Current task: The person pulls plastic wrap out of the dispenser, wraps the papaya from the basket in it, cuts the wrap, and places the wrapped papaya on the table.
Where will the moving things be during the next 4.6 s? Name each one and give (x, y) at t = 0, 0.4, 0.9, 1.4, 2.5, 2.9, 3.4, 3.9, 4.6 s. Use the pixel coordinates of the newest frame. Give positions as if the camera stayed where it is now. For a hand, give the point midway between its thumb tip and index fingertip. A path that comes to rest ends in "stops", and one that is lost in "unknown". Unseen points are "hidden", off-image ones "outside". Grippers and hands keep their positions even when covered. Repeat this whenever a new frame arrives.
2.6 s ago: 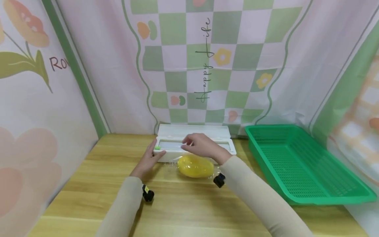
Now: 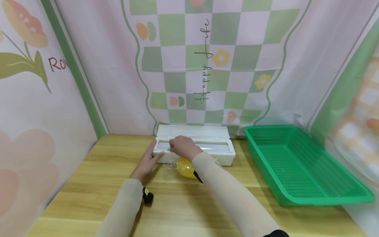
small green slide cutter: hidden (173, 149) (184, 149) (190, 150) (196, 151) (201, 151) (210, 151) (214, 151) (218, 151)
right hand: (179, 150) (183, 150) (193, 152) (200, 151) (206, 152) (211, 152) (220, 152) (224, 152) (227, 153)

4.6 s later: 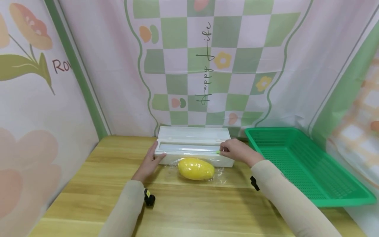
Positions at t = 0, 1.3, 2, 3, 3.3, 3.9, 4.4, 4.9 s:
small green slide cutter: (219, 153) (232, 152) stops
right hand: (229, 154) (242, 155) (238, 153) (211, 172) stops

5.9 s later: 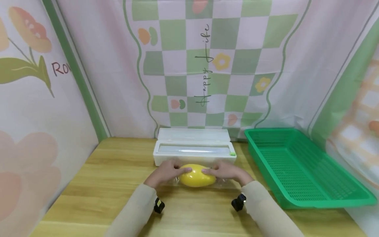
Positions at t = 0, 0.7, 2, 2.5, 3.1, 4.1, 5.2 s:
yellow papaya: (197, 176) (196, 181) (197, 181) (196, 179) (197, 185) stops
clear plastic wrap sheet: (197, 176) (196, 182) (203, 181) (196, 180) (199, 187) (203, 197) (198, 194)
left hand: (193, 173) (194, 174) (202, 176) (202, 176) (203, 178) (198, 182) (198, 210)
right hand: (216, 176) (219, 181) (221, 167) (208, 176) (209, 180) (207, 180) (206, 178)

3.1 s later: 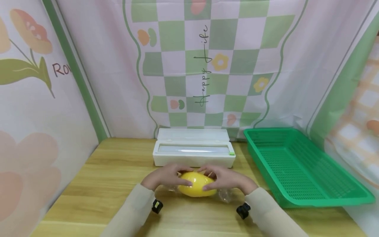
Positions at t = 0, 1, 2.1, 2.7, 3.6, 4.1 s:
clear plastic wrap sheet: (198, 186) (202, 197) (197, 194) (198, 189) stops
left hand: (202, 177) (197, 181) (197, 209) (204, 193) (207, 186) (207, 186)
right hand: (208, 180) (206, 180) (205, 178) (206, 177) (215, 196) (213, 205)

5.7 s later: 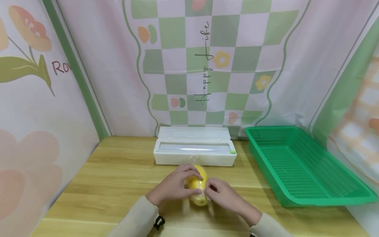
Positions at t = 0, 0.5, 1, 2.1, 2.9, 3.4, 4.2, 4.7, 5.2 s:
left hand: (210, 186) (209, 185) (206, 189) (206, 186) (205, 186) (204, 186) (205, 176) stops
right hand: (213, 192) (213, 194) (212, 193) (215, 195) (213, 188) (207, 181) (205, 186) stops

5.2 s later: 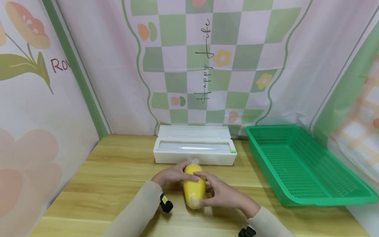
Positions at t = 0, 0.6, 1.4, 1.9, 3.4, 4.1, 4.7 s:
yellow papaya: (194, 186) (194, 186) (195, 187) (193, 186) (193, 186) (198, 179) (199, 175)
clear plastic wrap sheet: (194, 186) (194, 186) (195, 188) (193, 186) (194, 187) (198, 180) (199, 175)
left hand: (206, 173) (207, 171) (209, 170) (209, 171) (206, 180) (207, 176) (203, 173)
right hand: (204, 187) (204, 187) (205, 184) (203, 185) (212, 178) (212, 180) (216, 170)

